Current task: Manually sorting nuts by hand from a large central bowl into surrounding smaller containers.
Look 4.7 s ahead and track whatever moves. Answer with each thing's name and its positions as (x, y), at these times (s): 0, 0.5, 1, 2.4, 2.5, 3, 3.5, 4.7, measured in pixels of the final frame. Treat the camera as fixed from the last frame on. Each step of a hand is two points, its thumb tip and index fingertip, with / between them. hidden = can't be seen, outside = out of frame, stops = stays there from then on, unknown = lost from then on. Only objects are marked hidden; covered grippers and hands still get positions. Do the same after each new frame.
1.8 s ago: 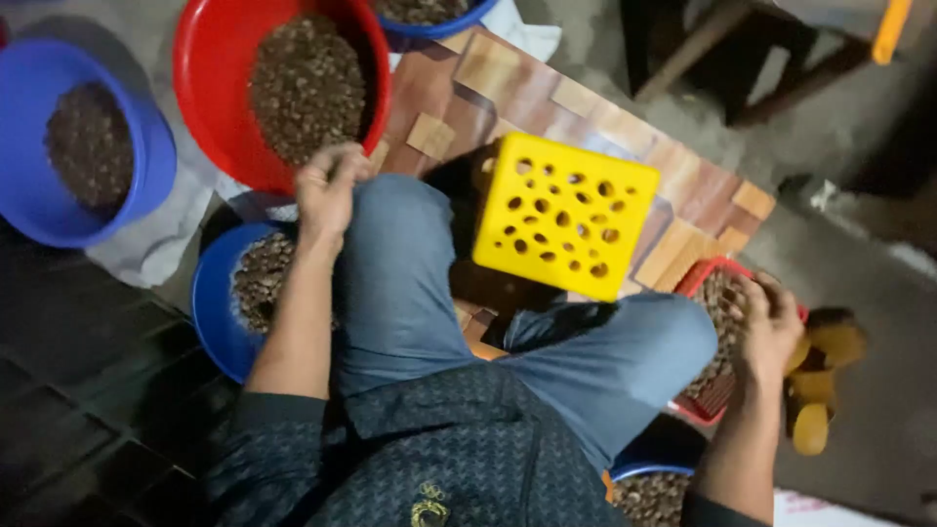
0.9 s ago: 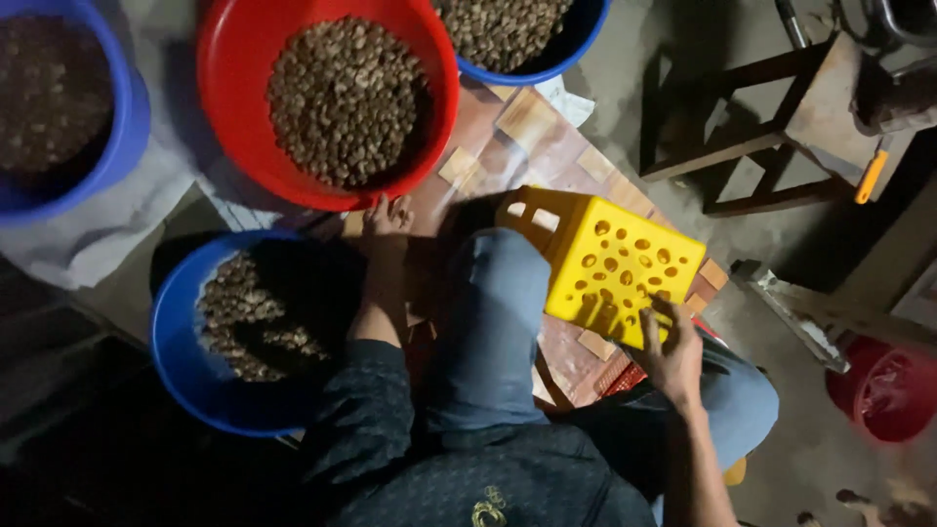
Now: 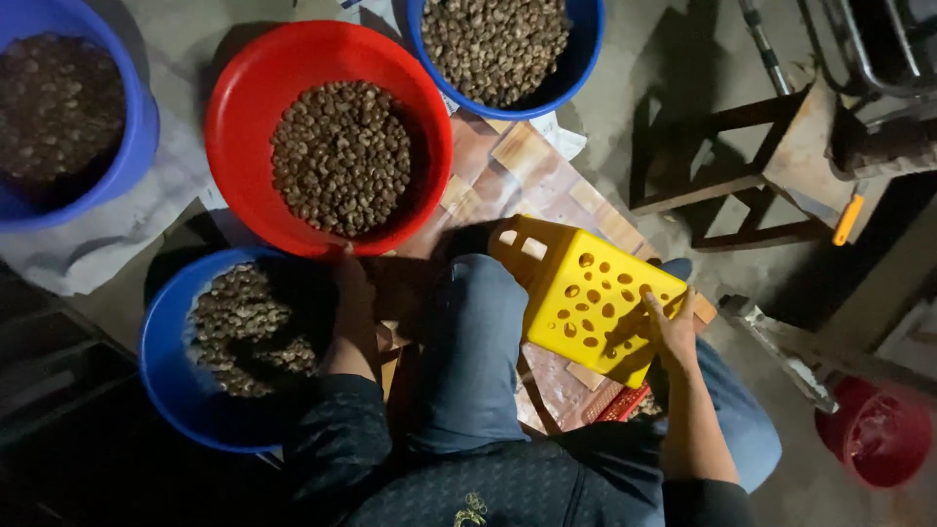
large red plastic basin of nuts: (328, 141) (316, 143) (315, 150) (765, 172) (803, 231) (728, 311) (729, 303) (653, 279)
left hand: (347, 229)/(337, 234) (358, 239)/(361, 244) (361, 241)/(365, 254) (574, 252)/(506, 213) (590, 283)/(536, 247) (589, 369)/(550, 345) (562, 359)/(528, 342) (606, 387)/(641, 364)
right hand: (640, 286)/(687, 280) (657, 297)/(698, 298) (658, 297)/(703, 303) (745, 341)/(731, 342) (750, 388)/(744, 389) (710, 434)/(703, 438) (802, 438)/(785, 460) (660, 339)/(700, 313)

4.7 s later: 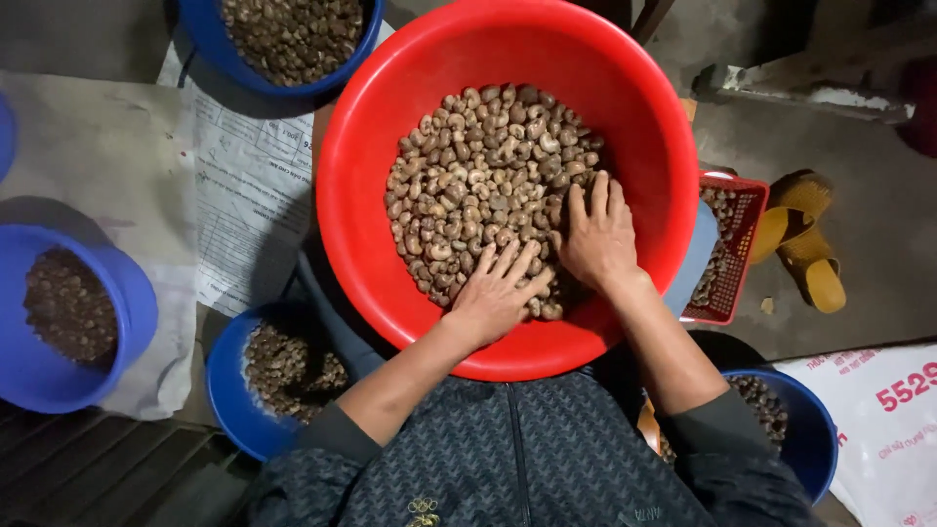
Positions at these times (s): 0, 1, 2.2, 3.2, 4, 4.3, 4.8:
left hand: (527, 311)/(547, 271) (501, 213)/(506, 211) (489, 224)/(487, 212) (473, 215)/(473, 210) (455, 219)/(444, 208) (473, 202)/(464, 201) (439, 178)/(436, 180)
right hand: (556, 237)/(579, 187) (558, 233)/(578, 204) (601, 177)/(587, 202) (523, 175)/(519, 191) (511, 199)/(500, 201) (488, 232)/(493, 222) (524, 248)/(529, 239)

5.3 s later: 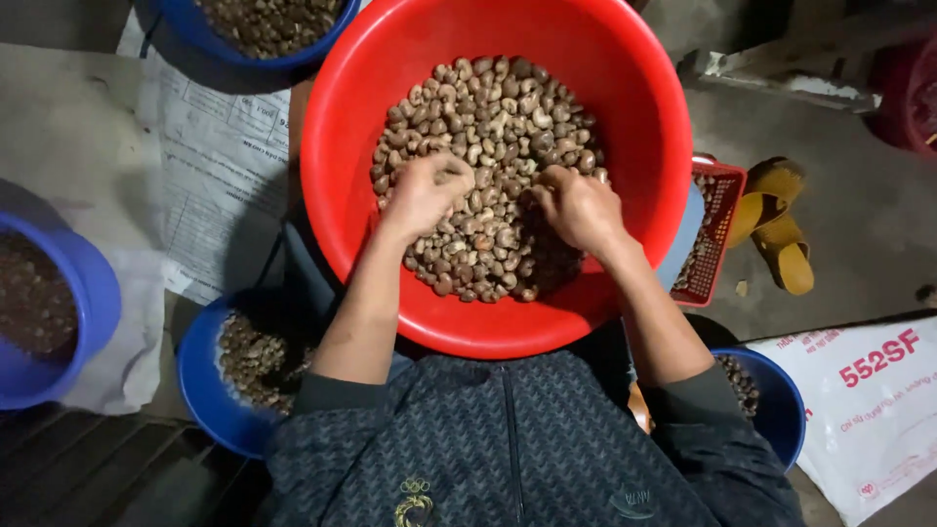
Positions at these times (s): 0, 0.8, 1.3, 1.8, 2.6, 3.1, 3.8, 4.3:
handful of cashew nuts: hidden hidden hidden hidden hidden (598, 189) (584, 203) (574, 212)
left hand: (467, 179)/(468, 172) (466, 183)/(463, 178) (482, 182)/(486, 177) (525, 170)/(520, 170) (483, 145)/(490, 159) (485, 221)/(481, 211) (499, 191)/(508, 194) (501, 188)/(502, 189)
right hand: (536, 193)/(542, 188) (514, 224)/(512, 214) (558, 198)/(542, 196) (592, 156)/(586, 192) (529, 205)/(533, 194) (615, 147)/(586, 156) (539, 215)/(546, 210) (576, 176)/(562, 184)

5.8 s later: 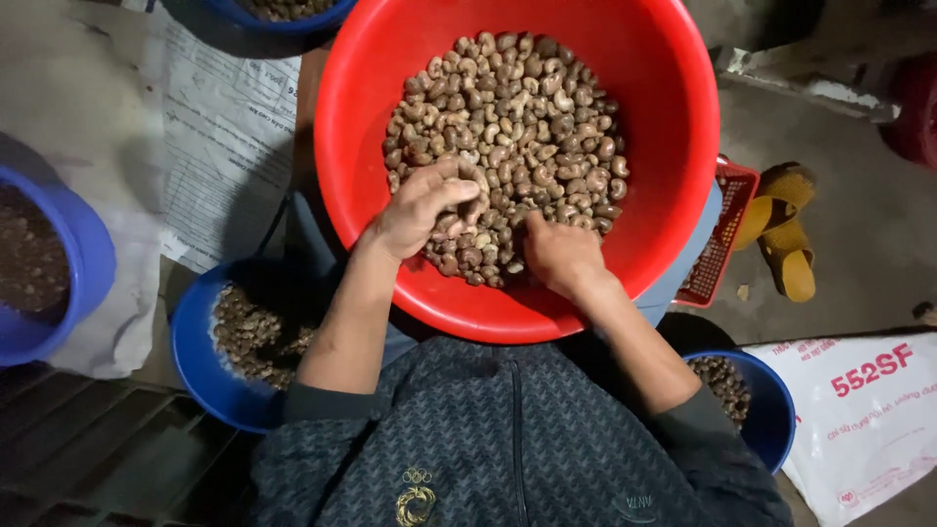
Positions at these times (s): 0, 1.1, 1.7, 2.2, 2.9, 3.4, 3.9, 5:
blue plastic basin of nuts: (725, 414) (725, 414) (725, 414) (725, 414) (710, 416) (684, 415) (641, 364) (691, 375)
handful of cashew nuts: hidden (549, 237) (747, 263) hidden hidden hidden hidden hidden
left hand: (475, 180)/(483, 184) (587, 238)/(588, 219) (480, 225)/(482, 213) (477, 231)/(471, 216) (484, 225)/(482, 222) (478, 221)/(476, 216) (477, 223)/(477, 214) (429, 205)/(438, 187)
right hand: (531, 243)/(538, 236) (569, 178)/(545, 193) (784, 250)/(767, 237) (704, 291)/(743, 301) (619, 406)/(633, 419) (607, 379)/(618, 385) (603, 351)/(617, 356) (753, 230)/(752, 217)

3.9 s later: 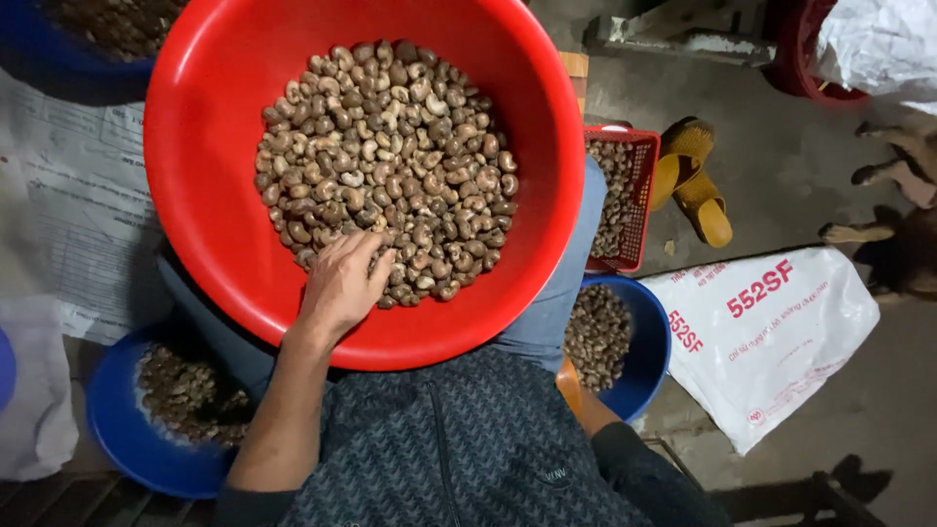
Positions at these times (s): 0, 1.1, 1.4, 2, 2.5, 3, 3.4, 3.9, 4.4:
blue plastic basin of nuts: (593, 351) (627, 374) stops
left hand: (387, 255)/(388, 245) (333, 247)/(340, 226) (340, 244)/(346, 235) (359, 245)/(349, 242) (315, 225)/(333, 198) (327, 211)/(340, 212) (352, 183)/(340, 178) (311, 194)/(320, 188) (351, 197)/(347, 195)
right hand: (558, 345)/(573, 347) (642, 222)/(639, 209) (409, 246)/(408, 242) (407, 252)/(406, 248) (370, 205)/(372, 196) (393, 209)/(406, 191) (443, 162)/(425, 145) (376, 183)/(388, 162) (395, 184)/(404, 169)

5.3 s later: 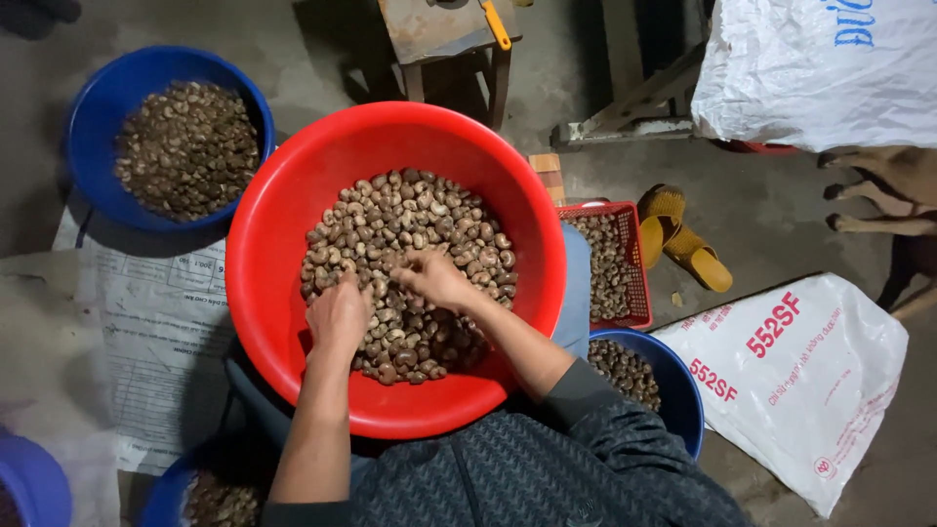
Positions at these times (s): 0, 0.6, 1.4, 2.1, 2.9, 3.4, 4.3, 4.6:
left hand: (370, 291)/(357, 291) (381, 320)/(368, 317) (384, 322)/(370, 322) (366, 301)/(353, 295) (381, 325)/(370, 321) (379, 330)/(372, 323) (378, 287)/(379, 286) (357, 292)/(358, 292)
right hand: (399, 275)/(401, 279) (410, 299)/(409, 292) (393, 296)/(410, 295) (407, 250)/(407, 271) (415, 307)/(412, 305) (418, 291)/(414, 286) (413, 284)/(422, 283) (428, 273)/(438, 279)

